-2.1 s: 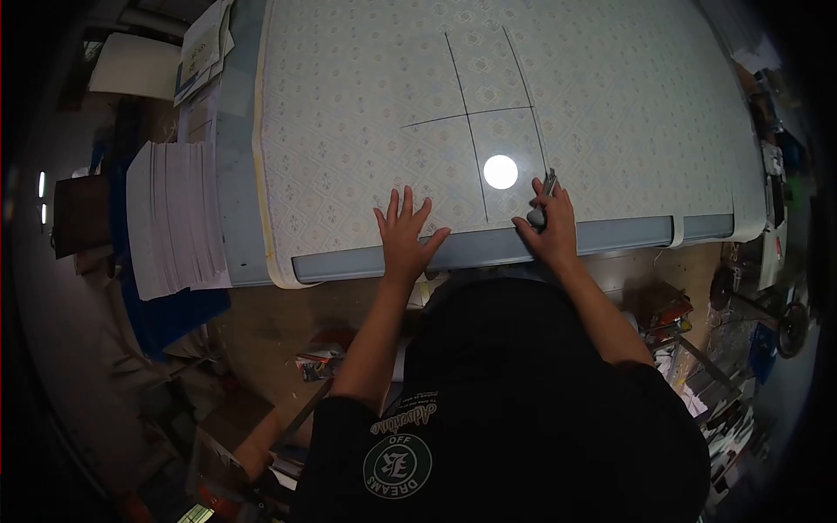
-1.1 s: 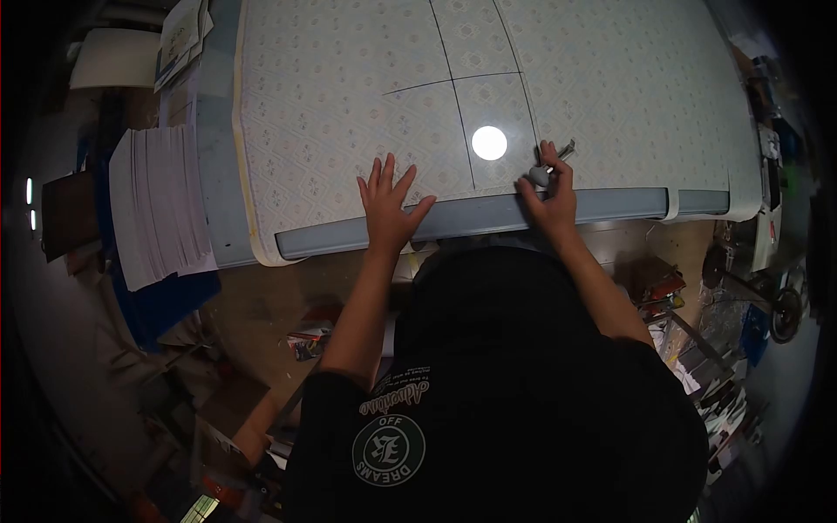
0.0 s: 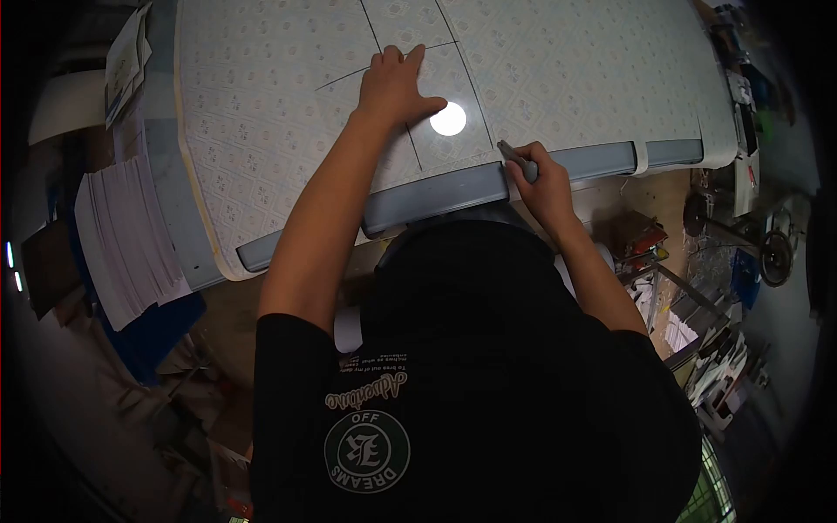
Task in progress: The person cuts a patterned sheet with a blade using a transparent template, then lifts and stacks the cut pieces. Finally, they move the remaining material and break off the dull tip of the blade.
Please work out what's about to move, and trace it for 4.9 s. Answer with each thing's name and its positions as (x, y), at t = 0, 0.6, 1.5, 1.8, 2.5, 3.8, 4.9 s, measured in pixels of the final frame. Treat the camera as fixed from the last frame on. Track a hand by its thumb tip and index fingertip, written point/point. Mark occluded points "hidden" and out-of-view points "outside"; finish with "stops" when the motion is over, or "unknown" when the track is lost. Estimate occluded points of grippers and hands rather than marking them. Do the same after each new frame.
gray utility knife: (518, 160) (515, 158) (491, 79) (480, 55) outside outside outside
left hand: (433, 101)/(418, 54) (442, 104)/(428, 35) (425, 65)/(416, 12) (421, 59)/(405, 1) (418, 63)/(403, 2) (396, 43)/outside (406, 75)/(385, 48)
right hand: (510, 162)/(518, 153) (510, 161)/(519, 154) (484, 84)/(492, 74) (471, 53)/(480, 47) outside outside outside

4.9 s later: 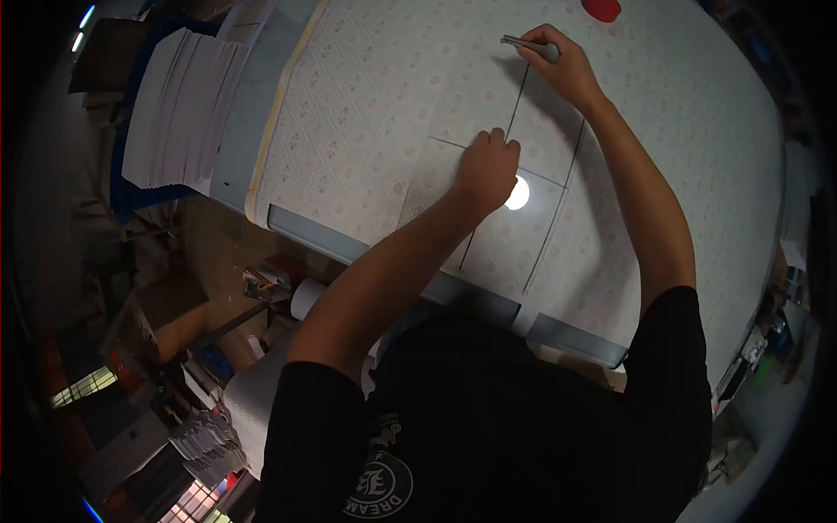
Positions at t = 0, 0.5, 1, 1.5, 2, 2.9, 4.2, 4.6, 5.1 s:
gray utility knife: (534, 47) (538, 307) (540, 307) (543, 311) (540, 309) (454, 281) (392, 272) (388, 265) (400, 220)
left hand: (508, 185)/(510, 148) (473, 245)/(475, 178) (475, 249)/(477, 177) (474, 250)/(478, 180) (474, 251)/(482, 182) (444, 245)/(469, 182) (442, 229)/(476, 189) (436, 223)/(478, 192) (447, 166)/(486, 140)
right hand: (520, 57)/(524, 47) (537, 314)/(531, 304) (544, 313)/(537, 304) (544, 312)/(541, 307) (544, 311)/(539, 303) (454, 280)/(456, 275) (389, 271)/(402, 253) (384, 264)/(393, 262) (395, 217)/(403, 217)

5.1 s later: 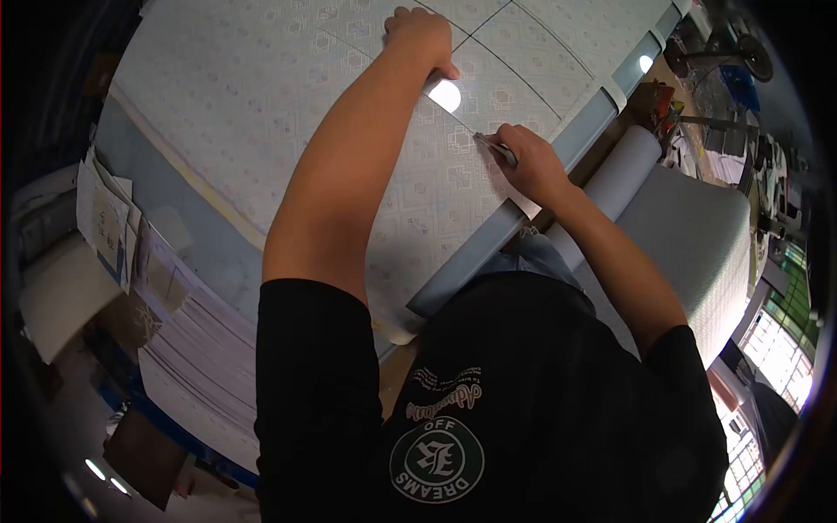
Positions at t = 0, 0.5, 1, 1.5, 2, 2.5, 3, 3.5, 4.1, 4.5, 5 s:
gray utility knife: (498, 149) (430, 94) (328, 28) (386, 38) (497, 100) (466, 155) (537, 96) (526, 107) (479, 185) stops
transparent template with black cross lines: (471, 35) (471, 35) (471, 35) (471, 35) (411, 78) (340, 162) (345, 167) (343, 153) (347, 166) (346, 171) (346, 174)
left hand: (452, 86)/(436, 45) (357, 21)/(350, 5) (343, 16)/(333, 3) (347, 18)/(327, 8) (290, 115)/(262, 109) (392, 248)/(353, 243) (402, 254)/(365, 248) (389, 244)/(349, 237) (426, 278)/(382, 269) stops
right hand: (493, 153)/(497, 144) (426, 97)/(428, 87) (330, 30)/(330, 23) (375, 45)/(380, 36) (494, 121)/(494, 94) (465, 171)/(452, 159) (552, 132)/(526, 98) (551, 137)/(523, 118) (480, 227)/(474, 199) (480, 220)/(474, 200) (478, 213)/(460, 190)

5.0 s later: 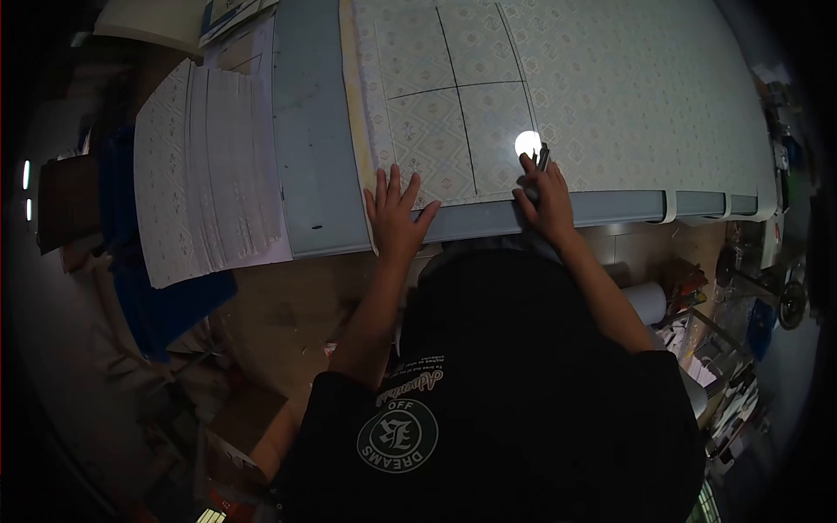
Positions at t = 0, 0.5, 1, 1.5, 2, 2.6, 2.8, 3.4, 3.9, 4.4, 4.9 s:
gray utility knife: (536, 173) (539, 172) (538, 174) (538, 174) (537, 174) (538, 174) (538, 174) (552, 186) (577, 204) (567, 200) (563, 193)
right hand: (520, 191)/(524, 158) (518, 191)/(528, 179) (516, 193)/(527, 180) (515, 193)/(527, 180) (517, 192)/(527, 179) (516, 193)/(527, 179) (516, 193)/(527, 179) (537, 186)/(551, 176) (572, 200)/(581, 193) (560, 202)/(569, 196) (558, 198)/(568, 193)

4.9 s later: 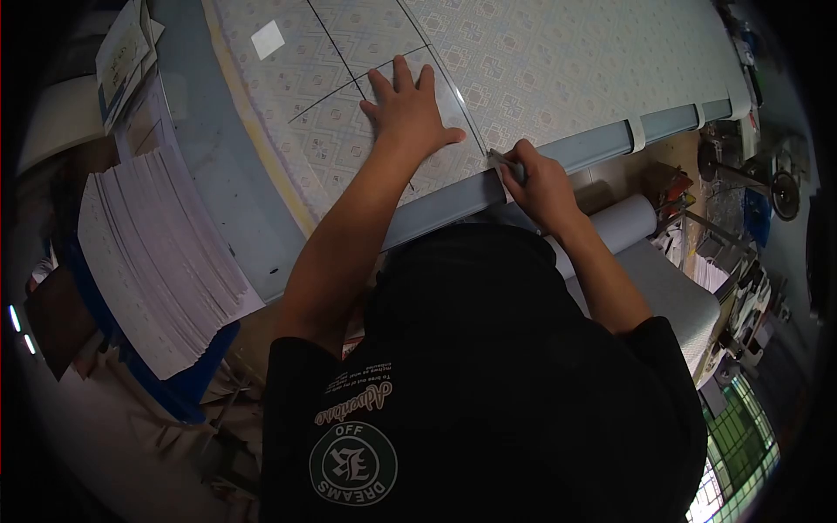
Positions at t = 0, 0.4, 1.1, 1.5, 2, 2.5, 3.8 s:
gray utility knife: (507, 162) (506, 162) (469, 84) (441, 34) outside outside (249, 19)
left hand: (458, 137)/(423, 66) (458, 136)/(424, 65) (411, 64)/(387, 10) (400, 46)/outside (397, 47)/outside (377, 33)/outside (372, 35)/(324, 7)
right hand: (502, 169)/(513, 161) (501, 169)/(511, 161) (462, 88)/(472, 81) (434, 37)/(444, 29) outside outside (249, 28)/(246, 20)

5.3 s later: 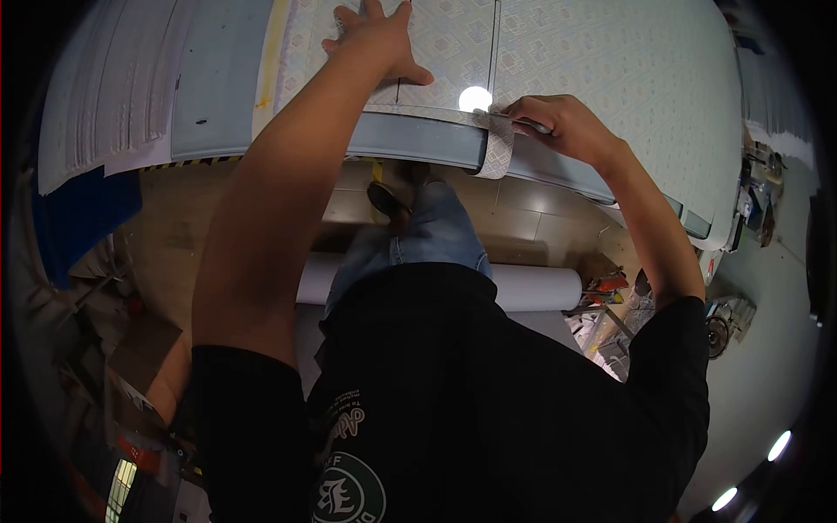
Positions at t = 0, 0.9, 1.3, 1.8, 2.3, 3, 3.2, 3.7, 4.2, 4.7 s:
gray utility knife: (523, 122) (473, 114) (414, 108) (320, 104) (323, 108) (298, 121) (299, 87) (306, 46) outside outside
left hand: (411, 85)/(412, 7) (411, 93)/(429, 17) (368, 86)/(393, 10) (349, 83)/(385, 13) (340, 71)/(382, 10) (338, 62)/(376, 24) (338, 58)/(375, 25) (363, 3)/outside outside outside
right hand: (521, 126)/(516, 117) (466, 118)/(466, 108) (415, 110)/(414, 101) (320, 107)/(316, 98) (326, 118)/(317, 101) (293, 121)/(302, 117) (295, 84)/(305, 81) (301, 36)/(310, 34) outside outside

